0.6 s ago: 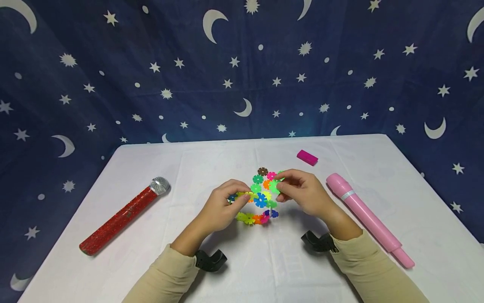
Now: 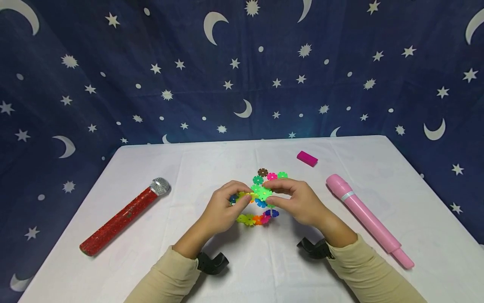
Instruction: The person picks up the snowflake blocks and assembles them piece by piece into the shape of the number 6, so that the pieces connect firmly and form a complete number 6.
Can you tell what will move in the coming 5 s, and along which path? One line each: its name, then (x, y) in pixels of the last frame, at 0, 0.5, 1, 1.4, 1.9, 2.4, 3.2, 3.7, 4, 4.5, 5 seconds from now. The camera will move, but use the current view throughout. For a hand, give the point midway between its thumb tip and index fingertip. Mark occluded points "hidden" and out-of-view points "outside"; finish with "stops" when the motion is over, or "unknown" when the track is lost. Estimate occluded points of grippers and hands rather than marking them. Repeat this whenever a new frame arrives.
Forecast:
green snowflake block: (263, 193) (262, 194) (257, 189) (255, 187) (255, 185) (255, 197) (248, 198) (249, 194) (248, 193) (251, 197) (252, 199)
yellow snowflake block: hidden hidden hidden hidden (271, 204) (275, 208) (275, 207) (276, 207) (268, 192) (263, 192) (261, 195)
left hand: (253, 197) (253, 199) (247, 192) (245, 191) (247, 191) (245, 198) (238, 196) (243, 193) (249, 195) (253, 199) (255, 200)
right hand: (267, 195) (263, 197) (273, 189) (274, 206) (274, 204) (274, 207) (276, 208) (276, 207) (272, 193) (268, 195) (266, 198)

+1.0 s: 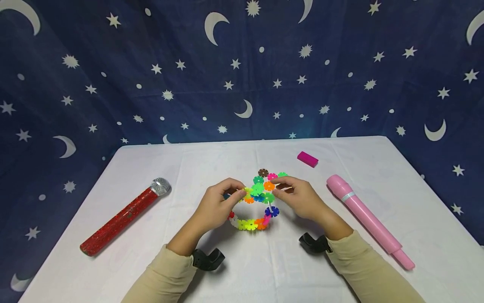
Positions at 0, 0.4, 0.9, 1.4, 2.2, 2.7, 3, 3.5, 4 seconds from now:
green snowflake block: (257, 189) (256, 187) (256, 186) (255, 198) (249, 198) (249, 195) (249, 193) (252, 198) (252, 199)
yellow snowflake block: hidden hidden (272, 204) (275, 208) (275, 208) (276, 208) (268, 193) (264, 193) (261, 196)
left hand: (247, 193) (246, 192) (247, 192) (246, 198) (239, 197) (244, 193) (250, 196) (254, 199) (255, 201)
right hand: (273, 189) (275, 207) (274, 205) (275, 207) (276, 209) (276, 207) (272, 193) (269, 195) (266, 198)

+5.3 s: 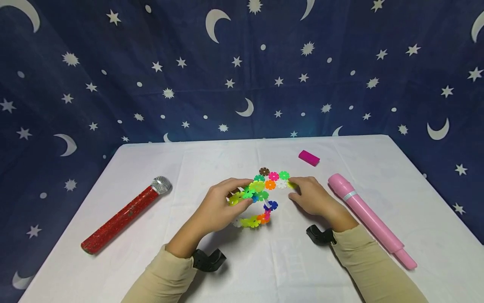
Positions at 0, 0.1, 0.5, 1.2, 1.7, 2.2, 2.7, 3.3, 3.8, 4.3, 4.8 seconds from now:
yellow snowflake block: (256, 186) (256, 186) (250, 187) (253, 186) (257, 188) (258, 191) (260, 190) (262, 194) (262, 194) (263, 195) (255, 187)
yellow snowflake block: (291, 184) (293, 188) (297, 190) (278, 179) (273, 186) (275, 186) (277, 187) (275, 188) (274, 188) (273, 190) (263, 178)
left hand: (254, 192) (254, 192) (251, 194) (253, 189) (257, 191) (259, 193) (258, 195) (260, 198) (261, 199) (261, 200) (254, 189)
right hand: (291, 188) (292, 188) (294, 190) (281, 182) (275, 189) unknown

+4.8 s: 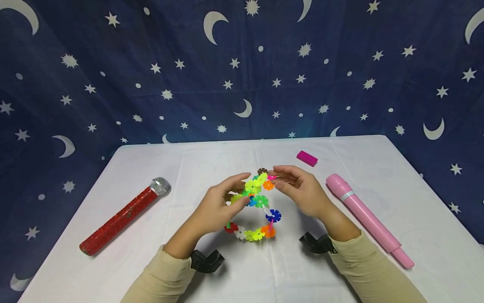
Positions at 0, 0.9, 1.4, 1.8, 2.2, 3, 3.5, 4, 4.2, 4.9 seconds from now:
yellow snowflake block: (253, 187) (248, 190) (249, 191) (250, 193) (254, 196) (243, 191) (244, 197) (245, 198) (245, 198) (241, 195)
yellow snowflake block: (261, 178) (257, 183) (255, 187) (256, 188) (260, 193) (249, 182) (249, 188) (249, 188) (249, 189) (247, 186)
white snowflake block: hidden (284, 196) (276, 185) (274, 184) (271, 187) (253, 173) (253, 179) stops
green snowflake block: (281, 175) (281, 175) (281, 175) hidden hidden hidden (281, 175) (286, 185) (288, 189) (289, 195)
left hand: (252, 189) (249, 192) (252, 192) (254, 193) (258, 197) (250, 187) (248, 190) (248, 190) (249, 190) (251, 184)
right hand: (275, 181) (286, 194) (281, 189) (280, 185) (275, 189) (272, 183) (285, 185) stops

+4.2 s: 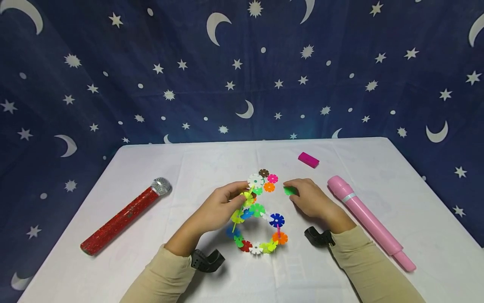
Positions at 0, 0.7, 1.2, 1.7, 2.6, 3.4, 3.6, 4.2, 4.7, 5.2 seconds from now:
multicolored snowflake block assembly: (256, 218) (254, 218) (254, 218) (255, 220) (256, 222) (254, 220) (252, 223) (248, 224) stops
yellow snowflake block: (247, 199) (242, 196) (244, 199) (245, 201) (248, 203) (241, 200) (240, 200) (239, 200) stops
white snowflake block: (256, 181) (254, 181) (257, 185) (257, 187) (259, 189) (249, 184) (249, 183) (249, 185) stops
green snowflake block: (290, 190) (291, 196) (282, 188) (274, 182) (271, 187) (260, 180) (260, 180) (261, 182) stops
orange snowflake block: (269, 187) (269, 187) (269, 187) (269, 187) (269, 187) (269, 187) (268, 187) (268, 190) (272, 205) (276, 189)
right hand: (289, 191) (289, 188) (282, 182) (279, 185) (275, 189) (275, 198) (274, 200) (272, 205) (274, 207) (277, 194)

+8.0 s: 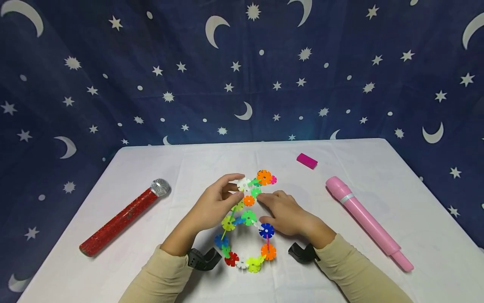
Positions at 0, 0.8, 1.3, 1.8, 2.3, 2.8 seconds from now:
green snowflake block: (256, 193) (268, 206) (271, 203) (282, 173) (280, 179) (279, 178)
right hand: (259, 209) (269, 206) (270, 205) (284, 177) (282, 181) (282, 180)

